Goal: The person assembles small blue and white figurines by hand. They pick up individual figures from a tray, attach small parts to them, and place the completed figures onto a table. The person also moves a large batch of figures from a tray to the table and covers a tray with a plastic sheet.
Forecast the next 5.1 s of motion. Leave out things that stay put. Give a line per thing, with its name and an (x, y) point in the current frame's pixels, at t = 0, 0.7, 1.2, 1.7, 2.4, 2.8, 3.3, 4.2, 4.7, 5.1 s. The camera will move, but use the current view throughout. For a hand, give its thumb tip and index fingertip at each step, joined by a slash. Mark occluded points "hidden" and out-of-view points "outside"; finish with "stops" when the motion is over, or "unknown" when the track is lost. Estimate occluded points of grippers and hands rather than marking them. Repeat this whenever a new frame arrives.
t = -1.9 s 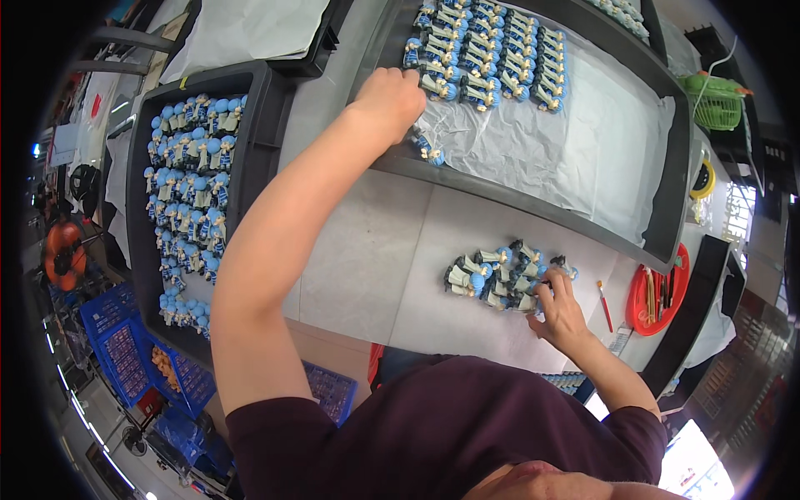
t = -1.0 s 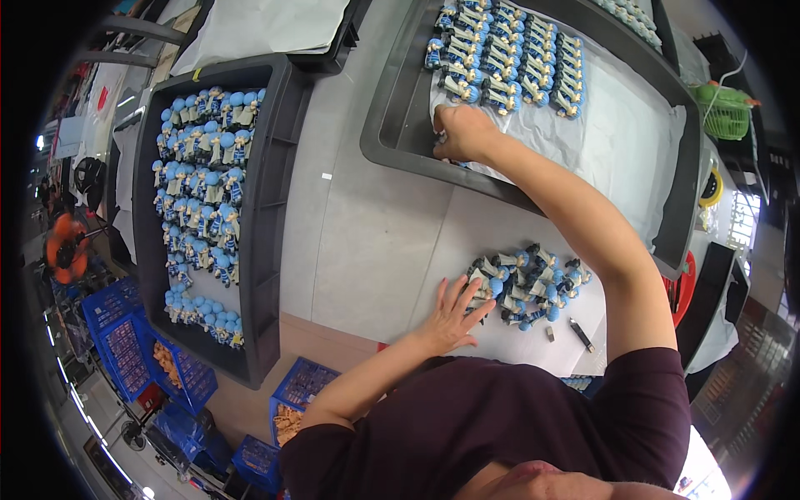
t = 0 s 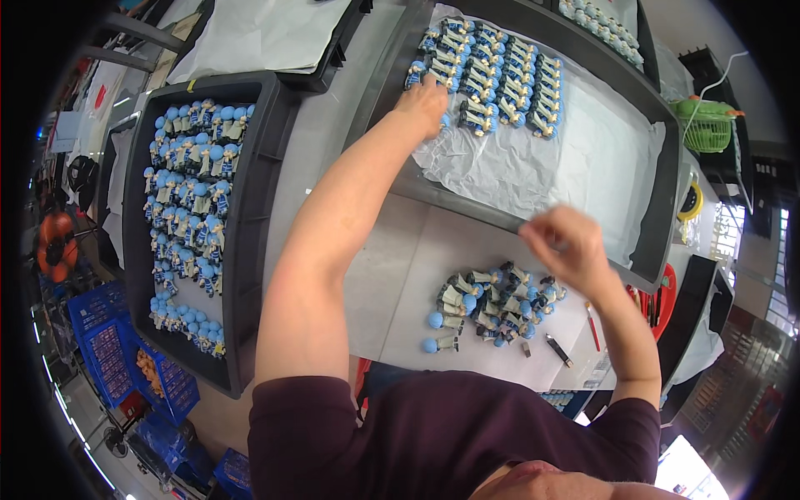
blue-haired figurine: hidden hidden hidden hidden (506, 358) (506, 341) (499, 340) (458, 357) stops
bunch of blue-haired figurines: (434, 110) (442, 82) (454, 245) (472, 340) hidden hidden hidden hidden hidden hidden
handful of blue-haired figurines: (479, 116) (485, 116) (567, 290) (505, 340) hidden hidden hidden hidden hidden hidden
left hand: (432, 123)/(436, 92) (428, 93)/(437, 68) (452, 261)/(460, 228) (469, 347)/(487, 339) (450, 342)/(450, 323) (476, 313)/(481, 291) (451, 352)/(447, 340) (453, 347)/(467, 337) stops
right hand: (525, 232)/(532, 226) (481, 141)/(468, 110) (554, 292)/(548, 262) (500, 362)/(495, 341) (495, 362)/(516, 354) (491, 342)/(511, 338) (488, 343)/(503, 340) (466, 369)/(464, 356) (461, 371)/(468, 353) (454, 372)/(468, 354)

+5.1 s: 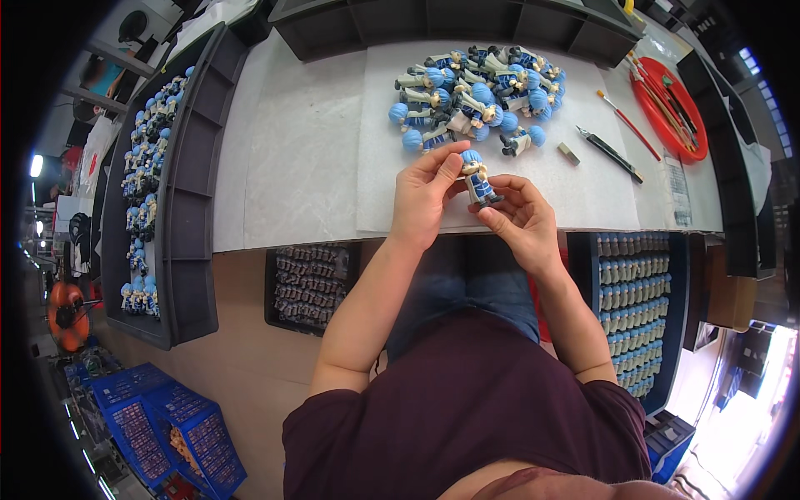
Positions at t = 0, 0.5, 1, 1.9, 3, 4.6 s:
blue-haired figurine: (479, 180) (483, 183) (488, 187) (483, 182) (524, 225) (590, 424)
left hand: (455, 155)/(468, 144) (459, 162)/(466, 146) (476, 175)/(478, 154) (467, 177)/(473, 144) (494, 189)/(497, 177) (502, 173)/(505, 166)
right hand: (482, 212)/(488, 181) (490, 207)/(491, 181) (497, 212)/(513, 183) (494, 209)/(508, 182) (545, 259)/(573, 235) (583, 425)/(590, 428)

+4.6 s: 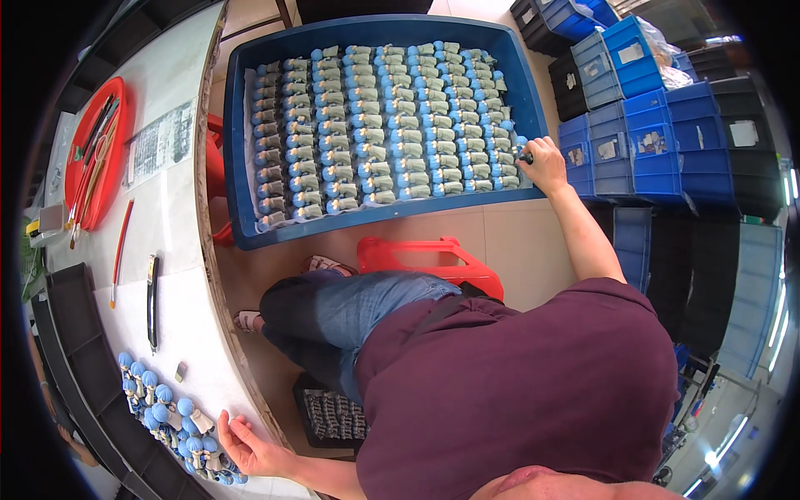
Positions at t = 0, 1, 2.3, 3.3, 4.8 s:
left hand: (229, 424)/(222, 414) (231, 424)/(221, 415) (230, 423)/(221, 413) (233, 409)/(223, 402) (195, 311)/(179, 261)
right hand: (523, 161)/(528, 153) (527, 168)/(528, 163) (482, 163)/(485, 161) (311, 211)/(292, 205) unknown

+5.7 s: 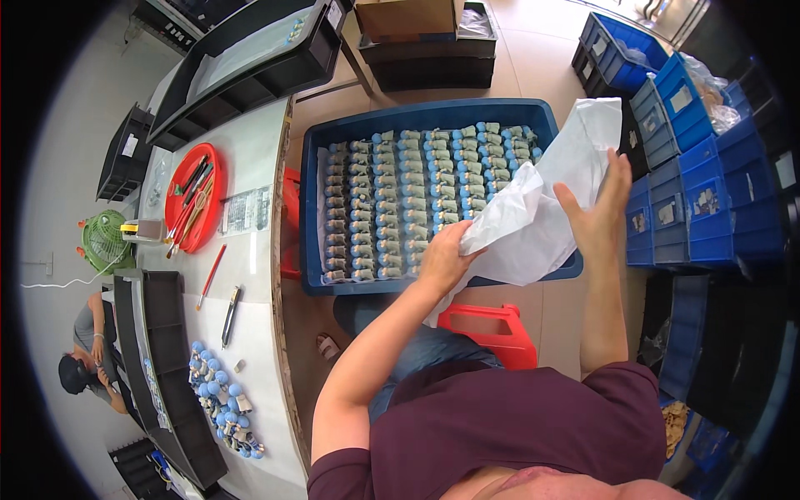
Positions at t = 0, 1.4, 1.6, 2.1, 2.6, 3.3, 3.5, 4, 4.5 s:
white plastic sheet: (540, 210) (436, 218) (417, 215) (399, 198) (415, 191) (429, 196) (431, 196) (411, 194) (406, 193)
left hand: (481, 247)/(471, 223) (353, 261)/(346, 246) (380, 265)/(372, 245) (388, 268)/(365, 242) (373, 255)/(355, 226) (371, 268)/(347, 229) (370, 283)/(345, 232) (372, 269)/(343, 232) (377, 272)/(343, 243)
right hand: (573, 183)/(618, 147) (542, 187)/(551, 145) (413, 181)/(406, 133) (351, 125)/(360, 119) (417, 132)/(413, 108) (515, 155)/(516, 126) (528, 248)/(538, 202) (504, 221)/(508, 196) (339, 167)/(331, 154)

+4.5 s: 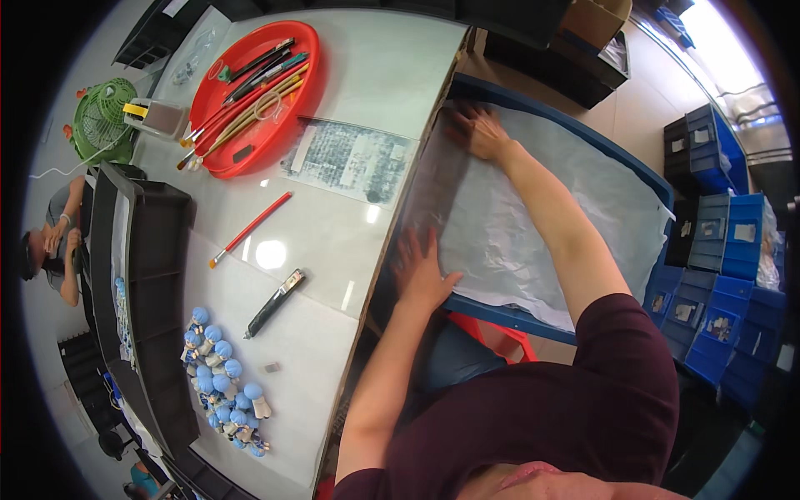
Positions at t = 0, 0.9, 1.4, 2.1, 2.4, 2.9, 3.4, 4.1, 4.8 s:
blue-haired figurine: (258, 400) (258, 400) (258, 400) (256, 401) (270, 404) (282, 441) (276, 430) (282, 427) (280, 446)
left hand: (455, 277)/(426, 227) (458, 289)/(435, 220) (467, 286)/(437, 218) (299, 446)/(282, 442) (300, 446)/(286, 437) (270, 447)/(258, 432) (260, 440)/(253, 422) (272, 436)/(252, 421) (269, 453)/(264, 432)
right hand: (450, 131)/(445, 110) (631, 191)/(646, 193) (596, 307)/(620, 280) (272, 409)/(237, 392) (291, 425)/(256, 391) (306, 458)/(271, 426) (299, 443)/(263, 415) (302, 421)/(265, 419) (299, 441)/(279, 448)

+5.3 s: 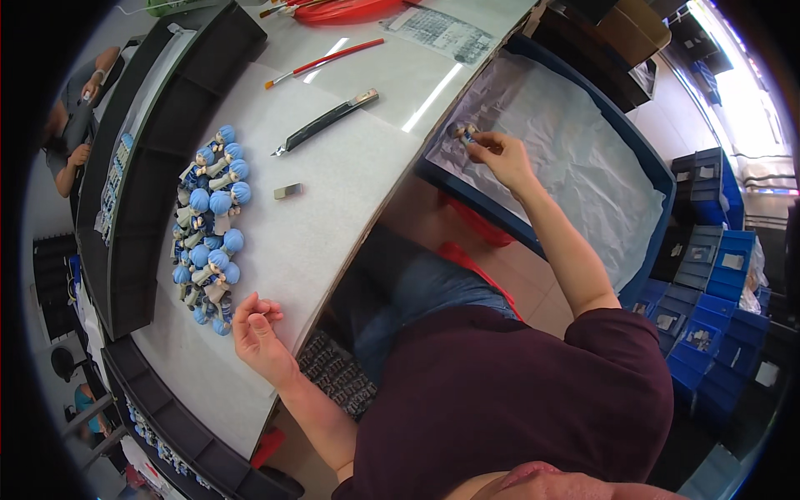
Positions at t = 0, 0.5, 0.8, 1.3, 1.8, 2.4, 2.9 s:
blue-haired figurine: (466, 135) (448, 157) (454, 153) hidden hidden hidden hidden
blue-haired figurine: (209, 269) (209, 269) (209, 269) (209, 269) (227, 265) (264, 303) (259, 304)
left hand: (254, 315)/(253, 295) (254, 313)/(255, 296) (257, 309)/(257, 293) (281, 295)/(272, 281) (256, 301)/(251, 273) (241, 309)/(246, 285) (238, 310)/(238, 283)
right hand: (469, 147)/(471, 137) (451, 166)/(449, 158) (453, 158)/(453, 150) (320, 205)/(304, 192) (247, 275)/(217, 256) (280, 309)/(263, 282) (281, 313)/(261, 280)

